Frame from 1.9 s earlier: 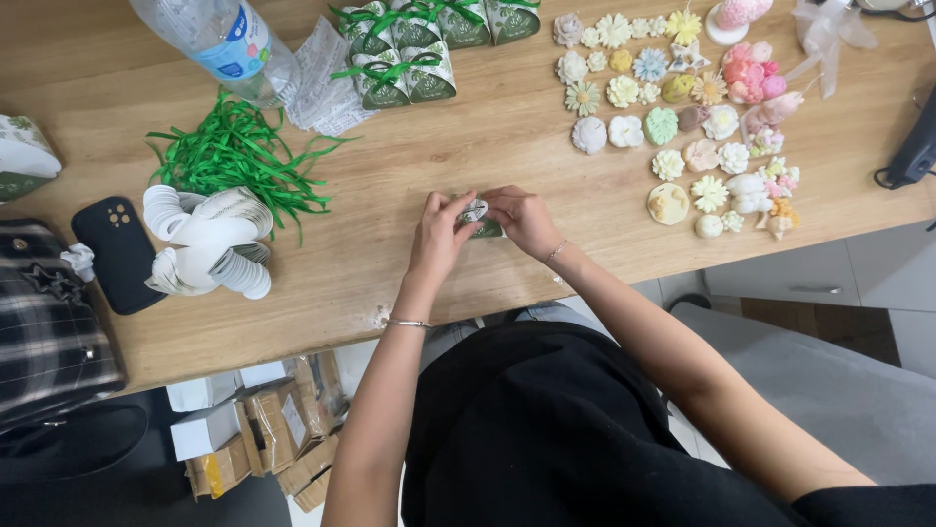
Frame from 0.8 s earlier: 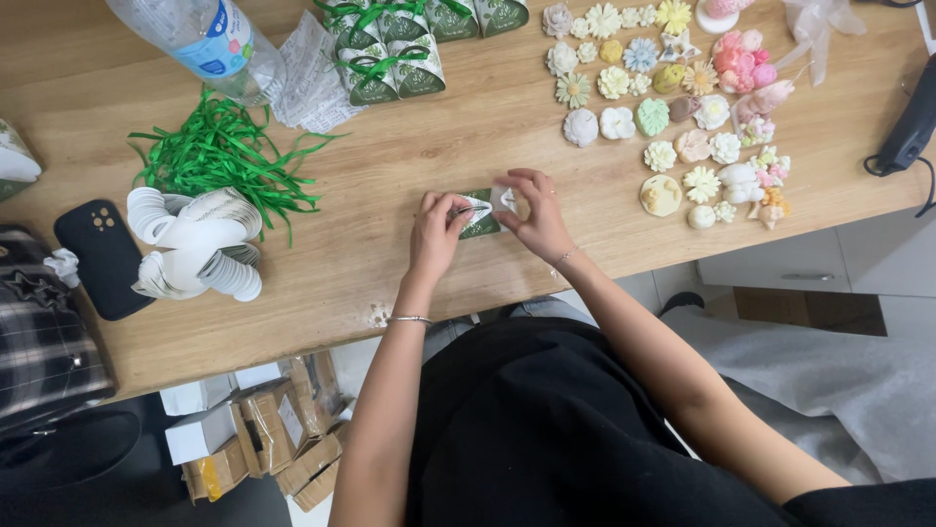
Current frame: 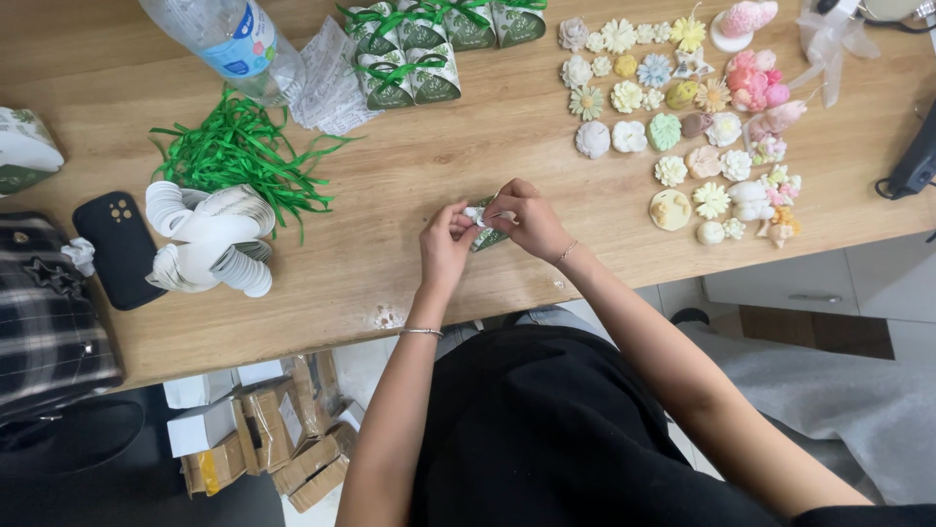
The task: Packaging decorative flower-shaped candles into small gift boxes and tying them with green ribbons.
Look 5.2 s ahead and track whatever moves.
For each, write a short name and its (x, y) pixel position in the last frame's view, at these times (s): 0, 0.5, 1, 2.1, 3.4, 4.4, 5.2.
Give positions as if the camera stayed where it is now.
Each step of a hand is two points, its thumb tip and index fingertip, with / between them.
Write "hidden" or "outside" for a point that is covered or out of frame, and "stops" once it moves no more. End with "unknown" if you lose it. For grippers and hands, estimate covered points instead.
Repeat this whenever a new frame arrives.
green and white paper gift box: (484, 224) (467, 232) (466, 235) (481, 220) (475, 232) (477, 226) (477, 236)
green ribbon: hidden hidden hidden (522, 274) (497, 254) (480, 221) (488, 189)
left hand: (479, 228)/(466, 203) (444, 266)/(438, 256) (314, 214)/(291, 195) (464, 216)/(458, 215) (467, 228)/(471, 221) (420, 192)/(427, 189) (489, 194)/(486, 180)
right hand: (490, 223)/(487, 213) (471, 232)/(466, 225) (476, 232)/(470, 231) (505, 245)/(502, 248) (485, 227)/(491, 227) (523, 235)/(505, 233) (478, 218)/(475, 212)

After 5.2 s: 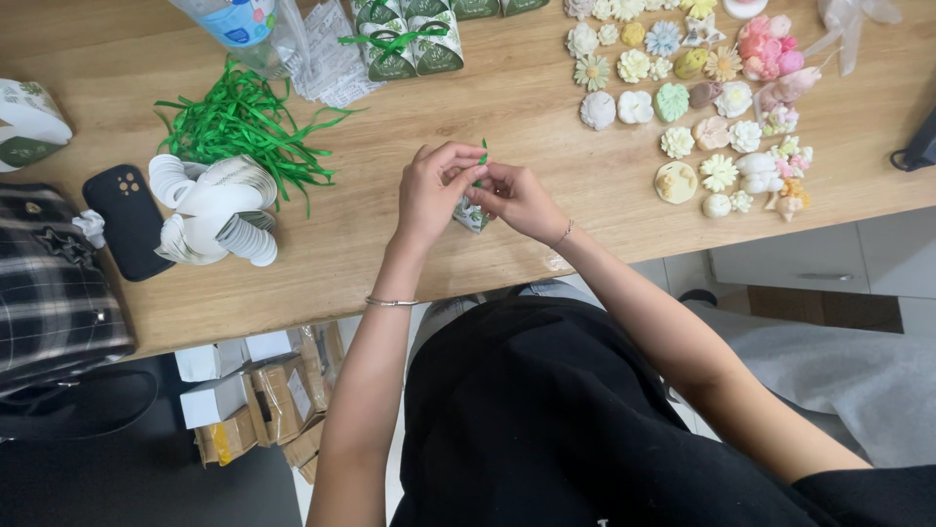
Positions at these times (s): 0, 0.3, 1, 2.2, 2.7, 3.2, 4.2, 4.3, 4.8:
green and white paper gift box: (471, 212) (474, 217) (476, 209) (475, 201) (477, 194) (467, 207) (471, 202) (469, 201) (477, 197)
green ribbon: (483, 164) (488, 166) (470, 183) (475, 215) (474, 198) (472, 206) (466, 204) (468, 202) (466, 194)
left hand: (482, 169)/(480, 154) (482, 199)/(481, 171) (475, 199)/(470, 195) (442, 229)/(442, 228) (413, 228)/(413, 229) (442, 214)/(442, 209) (453, 203)/(448, 204) (452, 210)/(446, 205) (463, 194)/(450, 181)
right hand: (473, 194)/(470, 188) (487, 173)/(478, 191) (489, 198)/(476, 185) (502, 208)/(500, 202) (526, 172)/(530, 173) (504, 184)/(508, 184) (491, 200)/(498, 196) stops

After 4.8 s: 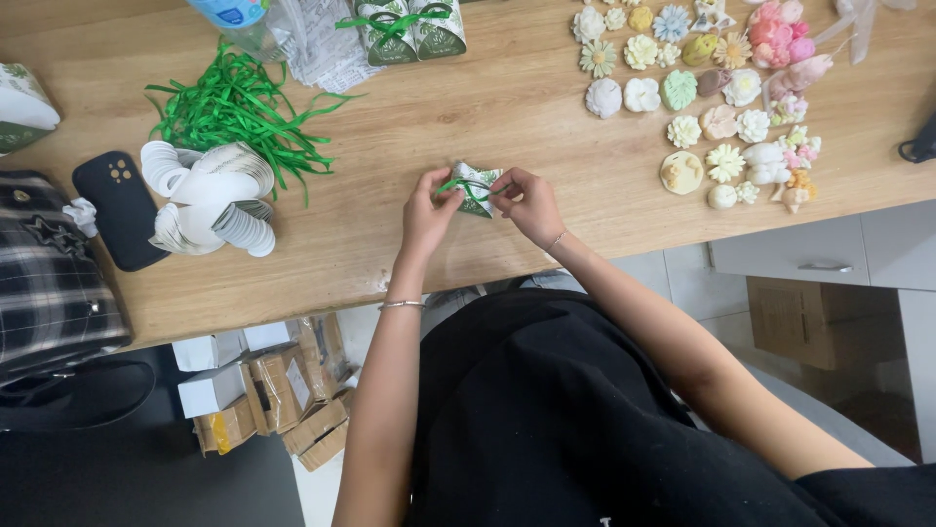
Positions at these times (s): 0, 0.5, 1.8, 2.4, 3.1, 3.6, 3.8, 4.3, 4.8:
green and white paper gift box: (475, 190) (479, 192) (469, 199) (468, 185) (481, 172) (485, 171) (484, 171) (487, 173) (478, 174)
green ribbon: (464, 187) (469, 186) (469, 202) (458, 212) (454, 204) (488, 160) (475, 168) (480, 170) (471, 177)
left hand: (461, 188)/(447, 175) (464, 187)/(458, 181) (448, 207)/(448, 210) (448, 199)/(459, 202) (450, 178)/(460, 176) (477, 176)/(478, 168) (455, 170)/(469, 172) (481, 182)/(478, 164) (466, 186)/(455, 169)
right hand: (491, 198)/(494, 191) (489, 192)/(492, 185) (481, 209)/(494, 187) (476, 207)/(471, 207) (482, 182)/(480, 182) (489, 171)/(485, 168) stops

